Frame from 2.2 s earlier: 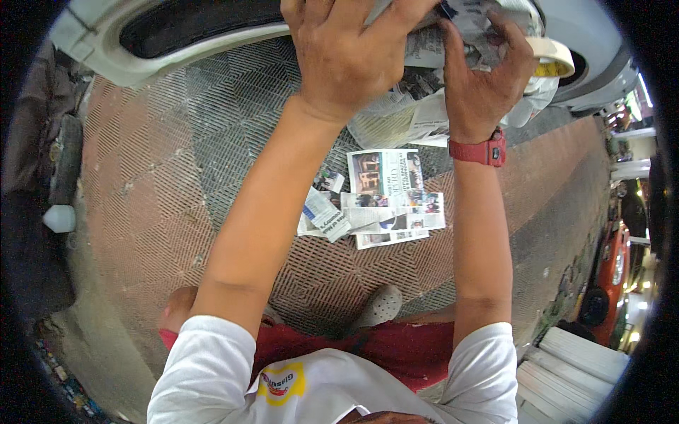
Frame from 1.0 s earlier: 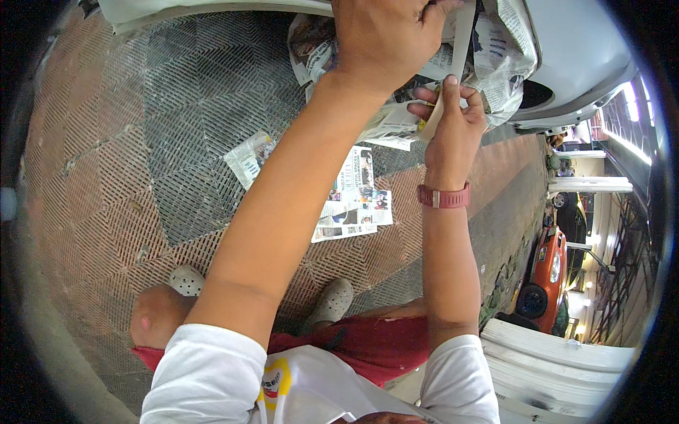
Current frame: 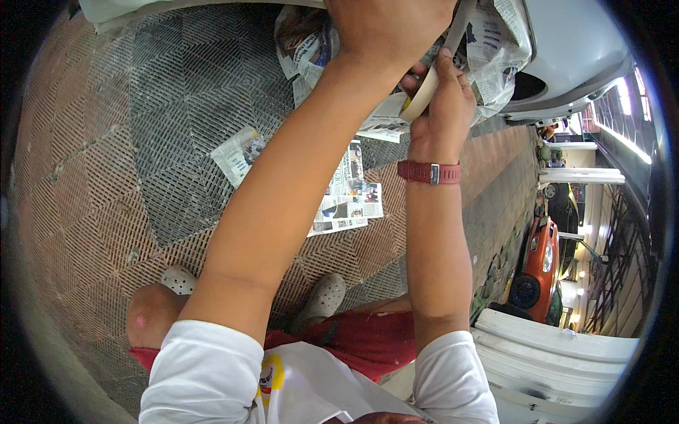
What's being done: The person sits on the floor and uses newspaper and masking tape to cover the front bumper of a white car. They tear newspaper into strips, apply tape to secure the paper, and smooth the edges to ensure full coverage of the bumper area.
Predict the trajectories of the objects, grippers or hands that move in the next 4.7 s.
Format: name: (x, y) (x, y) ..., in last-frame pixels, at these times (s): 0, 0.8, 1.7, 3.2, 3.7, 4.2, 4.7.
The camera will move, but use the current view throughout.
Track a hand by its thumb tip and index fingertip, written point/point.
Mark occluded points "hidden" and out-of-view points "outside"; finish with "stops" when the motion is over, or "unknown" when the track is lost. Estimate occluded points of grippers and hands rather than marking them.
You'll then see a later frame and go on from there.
roll of masking tape: (420, 95) hidden (422, 111) hidden (424, 97) (420, 93) (435, 99)
left hand: outside (455, 11)/(451, 6) outside/(425, 18) (434, 16)/(434, 16) (392, 3)/(419, 13) outside/(414, 15) outside/(423, 14)
right hand: (445, 50)/(434, 62) (435, 54)/(423, 54) (435, 64)/(424, 78) (420, 49)/(407, 73) (437, 54)/(425, 73) (394, 85)/(417, 74) (428, 90)/(441, 87)

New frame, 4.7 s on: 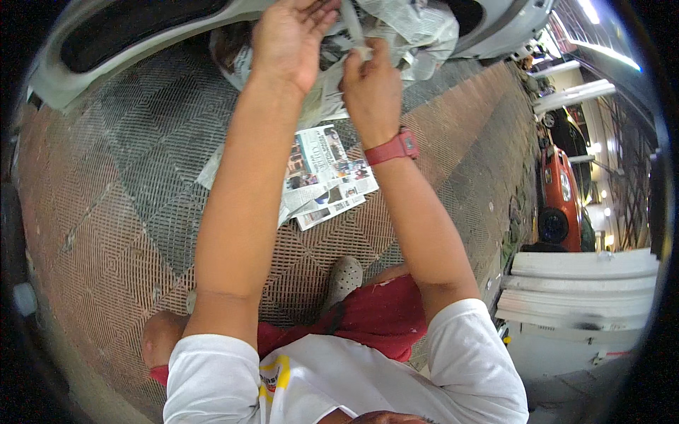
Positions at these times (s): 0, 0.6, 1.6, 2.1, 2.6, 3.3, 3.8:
roll of masking tape: (362, 57) (374, 53) (386, 53) (393, 59) (382, 80) (377, 37) (404, 16)
left hand: outside outside/(352, 3) outside/(355, 14) (357, 7)/(372, 2) (358, 7)/outside (372, 38)/(377, 28) outside
right hand: (350, 51)/(365, 44) (352, 48)/(363, 49) (374, 20)/(375, 30) (387, 17)/(381, 24) (399, 58)/(387, 59) (390, 4)/(390, 3) (408, 7)/outside

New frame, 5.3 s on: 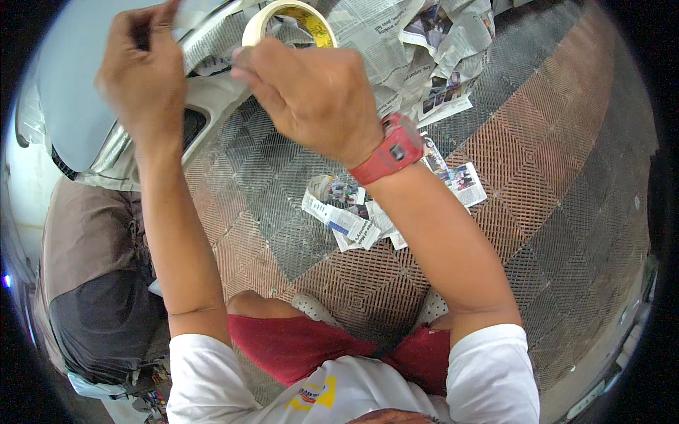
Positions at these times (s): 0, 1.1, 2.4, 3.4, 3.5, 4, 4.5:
roll of masking tape: (291, 32) (354, 17) outside outside outside outside (351, 16)
left hand: (174, 1)/(167, 8) (284, 37)/(289, 11) (289, 71)/(305, 47) (199, 108)/(193, 72) (195, 192)/(163, 126) (340, 207)/(327, 197) (258, 82)/(251, 59)
right hand: (241, 73)/(255, 57) (319, 21)/(330, 23) (312, 2)/outside (328, 1)/outside outside outside (345, 24)/outside

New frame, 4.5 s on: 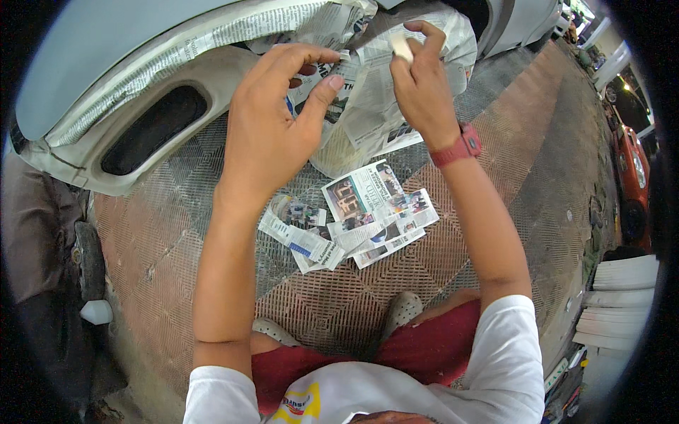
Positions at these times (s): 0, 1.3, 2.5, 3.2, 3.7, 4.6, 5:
roll of masking tape: (402, 51) (353, 138) (356, 80) (320, 75) (325, 68) (364, 63) (379, 88)
left hand: (334, 83)/(329, 56) (335, 95)/(322, 93) (241, 76)/(233, 71) (217, 55)/(206, 51) (221, 39)/(208, 43) (242, 45)/(245, 50) (277, 52)/(274, 55)
right hand: (395, 56)/(410, 26) (361, 129)/(348, 112) (275, 89)/(293, 90) (277, 57)/(289, 61) (285, 43)/(298, 48) (293, 52)/(303, 60) (314, 98)/(330, 97)

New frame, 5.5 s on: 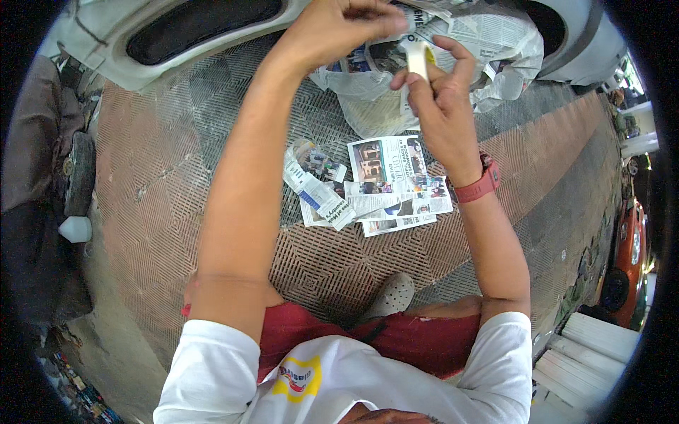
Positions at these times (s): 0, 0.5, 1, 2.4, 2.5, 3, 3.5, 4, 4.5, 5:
roll of masking tape: (419, 64) (455, 66) (453, 69) (434, 75) (412, 58) (178, 22) (197, 68) (192, 73) (184, 72) (192, 60)
short strip of masking tape: hidden (404, 25) (400, 5) hidden hidden hidden hidden hidden hidden hidden
left hand: (406, 28)/(394, 23) (392, 10)/(380, 6) (397, 2)/outside (440, 44)/(426, 38) (416, 11)/(405, 9) unknown
right hand: (411, 75)/(414, 55) (425, 70)/(430, 66) (440, 76)/(442, 75) (441, 71)/(448, 28) (427, 70)/(420, 32) (145, 31)/(169, 25) (178, 30)/(194, 34) (176, 40)/(193, 44) (169, 45)/(182, 48) (173, 42)/(187, 44)

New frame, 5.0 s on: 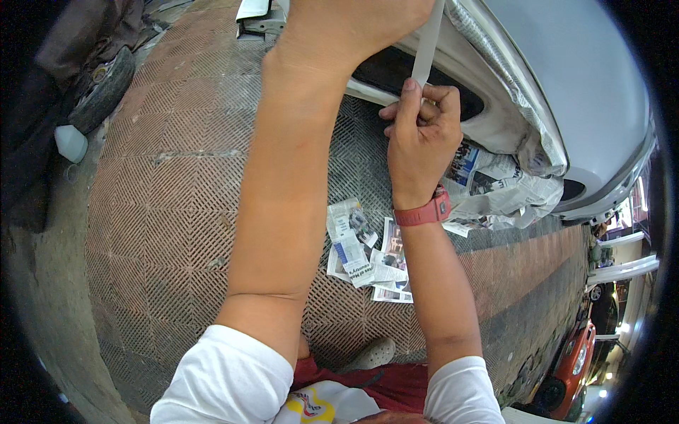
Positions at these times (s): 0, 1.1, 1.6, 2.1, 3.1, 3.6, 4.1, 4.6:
roll of masking tape: (410, 114) (470, 114) (453, 139) (487, 141) hidden hidden (500, 174) hidden
left hand: outside (453, 16)/outside unknown
right hand: (406, 86)/(412, 97) (491, 65)/(492, 71) (449, 123)/(456, 115) (504, 103)/(505, 115) (508, 111)/(513, 110) (519, 82)/(515, 92) (516, 137)/(510, 144) (532, 125)/(518, 128)

